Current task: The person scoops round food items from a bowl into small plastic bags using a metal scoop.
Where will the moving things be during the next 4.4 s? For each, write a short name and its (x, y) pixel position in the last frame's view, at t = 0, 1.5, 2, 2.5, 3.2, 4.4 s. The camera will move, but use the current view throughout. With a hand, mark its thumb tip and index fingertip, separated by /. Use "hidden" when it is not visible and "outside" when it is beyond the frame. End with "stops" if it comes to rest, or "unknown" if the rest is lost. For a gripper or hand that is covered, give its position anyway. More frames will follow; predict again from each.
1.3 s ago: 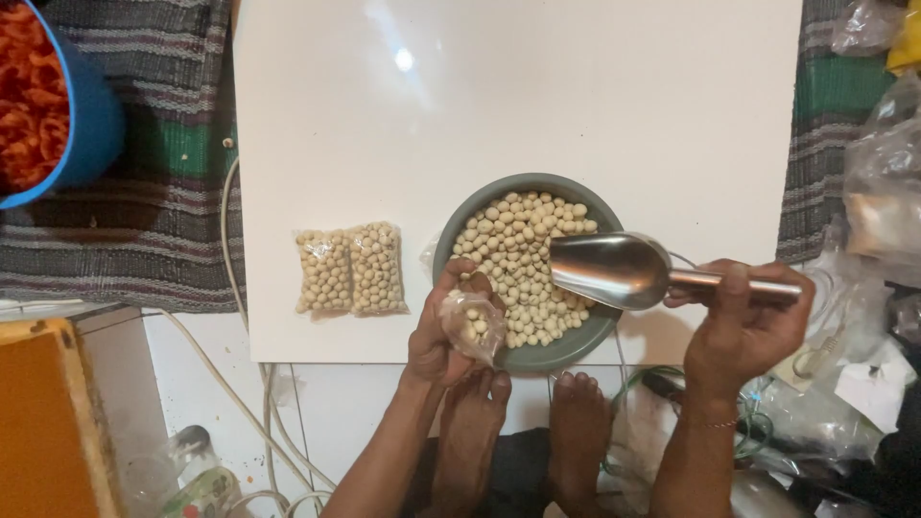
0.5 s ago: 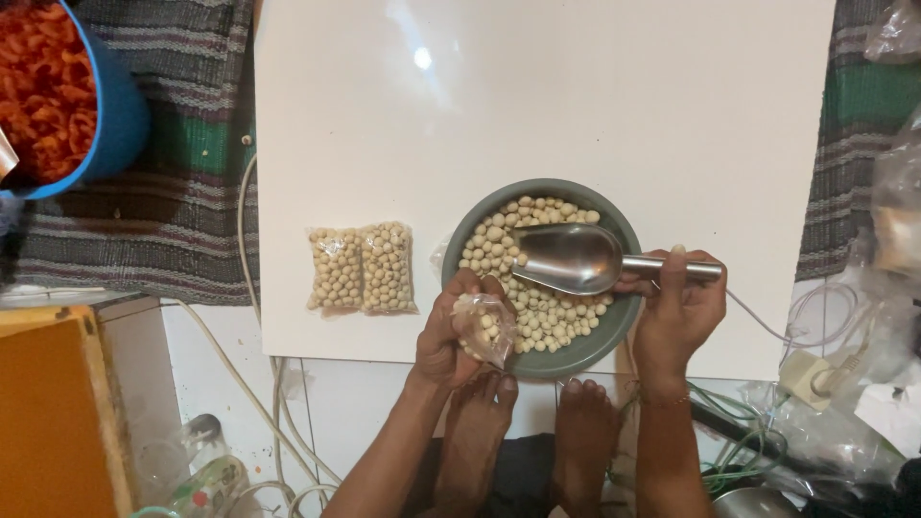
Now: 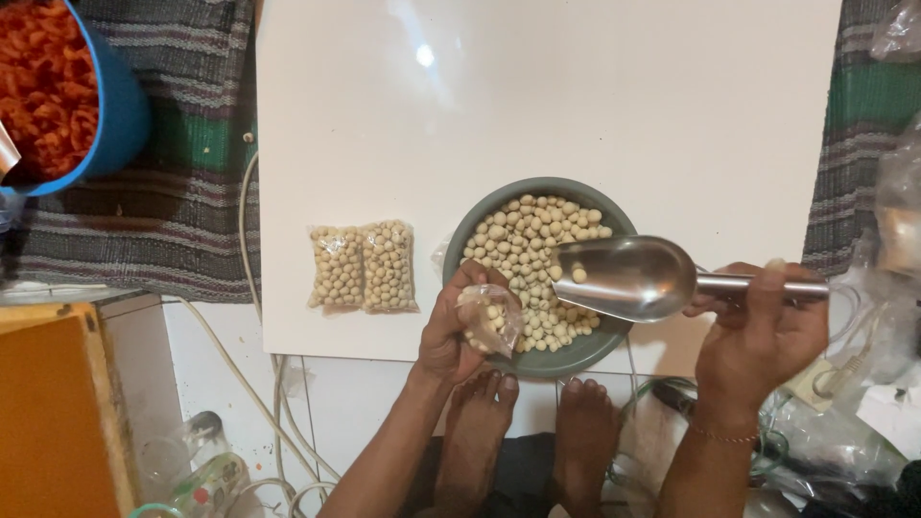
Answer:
metal scoop: (662, 281) (594, 253) (666, 291) (653, 268) (584, 262) (584, 262)
small clear plastic bag of round snacks: (489, 318) (481, 319) (489, 310) (486, 309) (541, 316) (544, 302)
left hand: (473, 309)/(483, 285) (459, 313)/(476, 274) (473, 301)/(483, 272) (465, 307)/(481, 264) (545, 315)/(544, 240) (537, 303)/(538, 269)
right hand: (772, 265)/(770, 270) (677, 243)/(677, 248) (795, 278)/(790, 280) (761, 262)/(778, 265) (571, 315)/(578, 280) (555, 322)/(566, 311)

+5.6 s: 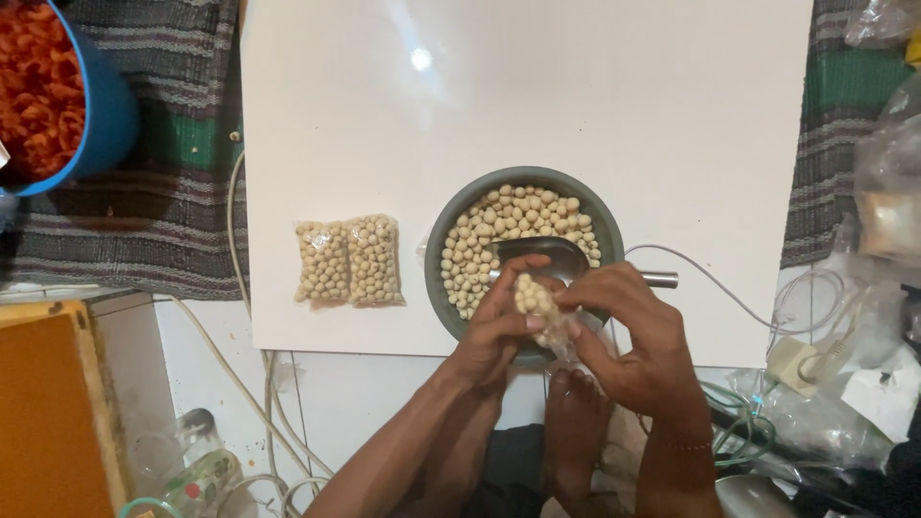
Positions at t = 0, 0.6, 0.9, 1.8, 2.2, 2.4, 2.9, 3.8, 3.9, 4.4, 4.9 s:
left hand: (538, 325)/(541, 258) (533, 309)/(512, 252) (526, 312)/(514, 251) (527, 311)/(526, 257) (525, 304)/(530, 258) (508, 294)/(520, 256) (512, 280)/(522, 259) (509, 276)/(528, 261) (514, 280)/(528, 263) stops
right hand: (571, 322)/(557, 301) (588, 340)/(593, 313) (585, 317)/(604, 258) (547, 338)/(562, 310) (518, 345)/(538, 319) (511, 380)/(537, 324) (512, 387)/(529, 368) (560, 362)/(561, 338) (576, 364)/(587, 364) (568, 334)/(558, 310) (556, 338)/(561, 286)

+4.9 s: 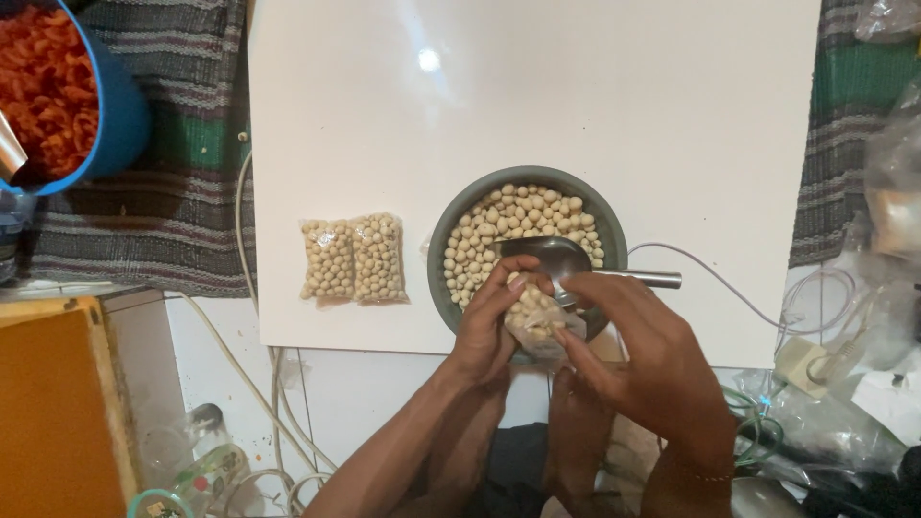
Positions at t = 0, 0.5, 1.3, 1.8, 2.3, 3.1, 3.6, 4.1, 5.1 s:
metal scoop: (568, 262) (568, 262) (568, 262) (568, 262) (568, 262) (570, 272) (627, 287) (688, 307) (612, 246)
small clear plastic bag of round snacks: (540, 318) (539, 315) (542, 315) (534, 309) (538, 321) (471, 321) (476, 322) (497, 328) (491, 327)
left hand: (522, 282)/(535, 264) (516, 280)/(526, 263) (522, 283)/(533, 264) (518, 277)/(527, 262) (521, 282)/(530, 268) (446, 278)/(470, 272) (457, 278)/(468, 277) (480, 280)/(490, 284) (476, 278)/(491, 282)
right hand: (560, 337)/(564, 285) (572, 342)/(595, 279) (554, 334)/(554, 288) (543, 341)/(543, 336) (519, 373)/(535, 336) (642, 264)/(642, 255) (739, 275)/(730, 270) (872, 334)/(805, 328) (701, 260)/(705, 257)

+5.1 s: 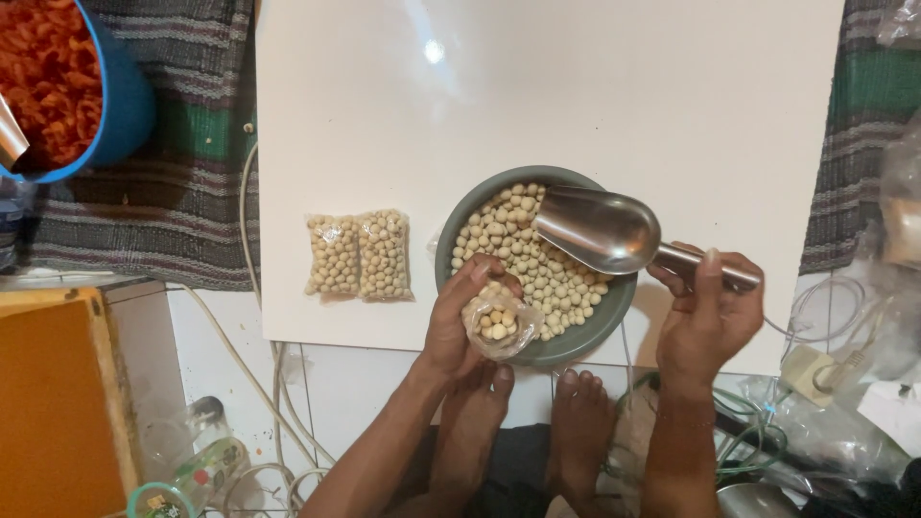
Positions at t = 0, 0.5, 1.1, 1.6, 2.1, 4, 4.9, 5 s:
metal scoop: (627, 240) (631, 243) (609, 245) (673, 335) (666, 257) (661, 371) (574, 241) (579, 238)
right hand: (713, 258)/(717, 254) (702, 262)/(722, 266) (698, 256)/(697, 257) (819, 364)/(833, 350) (742, 289)/(771, 294) (895, 379)/(835, 343) (637, 264)/(659, 268) (647, 258)/(661, 258)

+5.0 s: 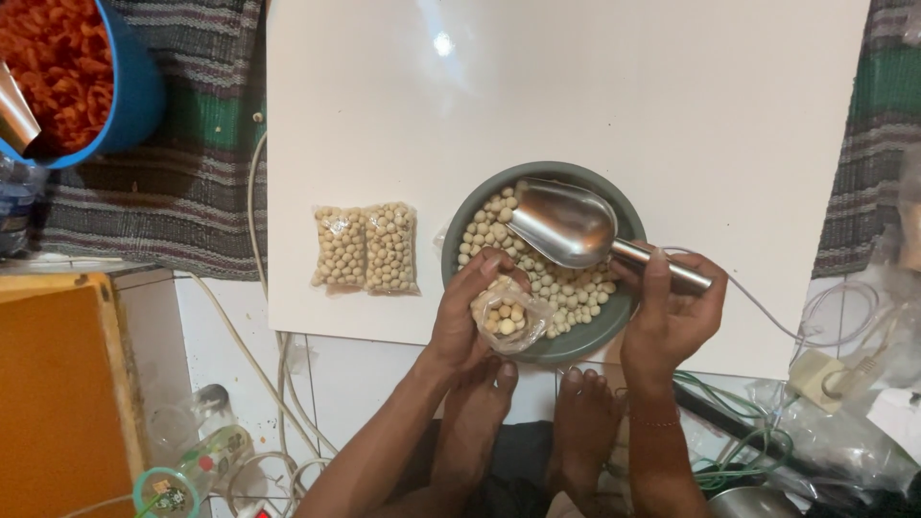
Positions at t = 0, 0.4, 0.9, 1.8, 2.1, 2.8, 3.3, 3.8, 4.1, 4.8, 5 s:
metal scoop: (590, 236) (599, 233) (603, 233) (569, 241) (569, 239) (679, 321) (603, 250) (556, 242) (553, 244) stops
small clear plastic bag of round snacks: (508, 315) (509, 318) (509, 317) (509, 317) (510, 316) (507, 310) (508, 319) (501, 327) (497, 328) stops
left hand: (491, 264)/(508, 267) (493, 265)/(510, 269) (492, 266)/(508, 269) (493, 264)/(509, 267) (493, 265)/(509, 268) (497, 262)/(507, 267) (497, 268)/(507, 274) (493, 269)/(506, 273) (486, 270)/(502, 273) (484, 272)/(501, 275) (478, 277)/(497, 278)
right hand: (660, 258)/(675, 258) (671, 255)/(679, 254) (676, 261)/(689, 256) (634, 261)/(657, 262) (638, 264)/(659, 260) (798, 352)/(820, 350) (691, 276)/(720, 284) (600, 268)/(635, 286) (597, 264)/(634, 278) (607, 268)/(633, 276) (610, 270)/(634, 277)

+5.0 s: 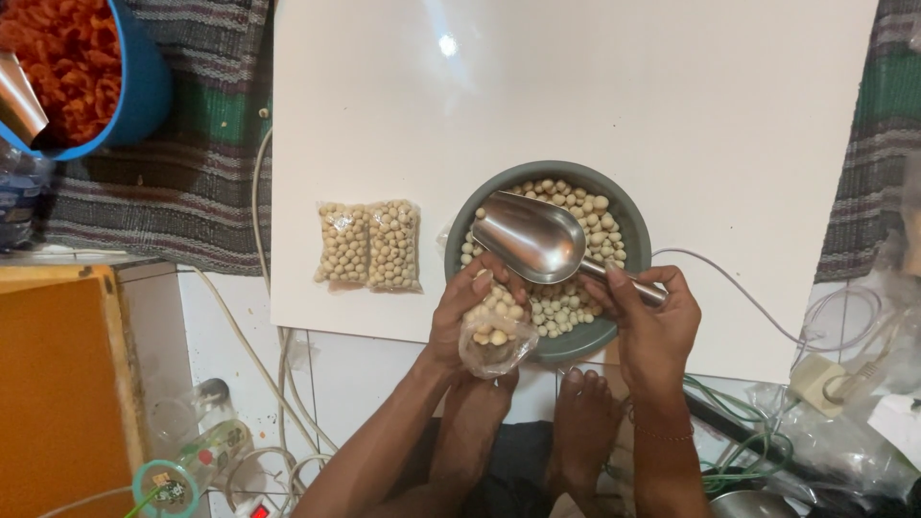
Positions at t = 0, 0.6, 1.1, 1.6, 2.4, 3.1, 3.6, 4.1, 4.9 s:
metal scoop: (555, 250) (568, 254) (700, 355) (705, 301) (602, 247) (613, 264) (680, 384) (598, 245) (562, 262)
small clear plastic bag of round snacks: (497, 331) (498, 329) (513, 308) (515, 317) (506, 320) (507, 317) (507, 315) (505, 321) (503, 322)
left hand: (484, 276)/(503, 278) (483, 277)/(503, 279) (500, 266)/(506, 270) (499, 269)/(506, 275) (495, 273)/(502, 275) (493, 271)/(505, 273) (497, 270)/(503, 276) (493, 272)/(502, 275) (490, 272)/(507, 273)
right hand: (616, 271)/(640, 279) (645, 280)/(666, 287) (836, 406)/(797, 366) (793, 325)/(826, 333) (652, 275)/(684, 296) (688, 295)/(707, 298) (819, 413)/(804, 377) (660, 271)/(686, 287) (611, 294)/(633, 314)

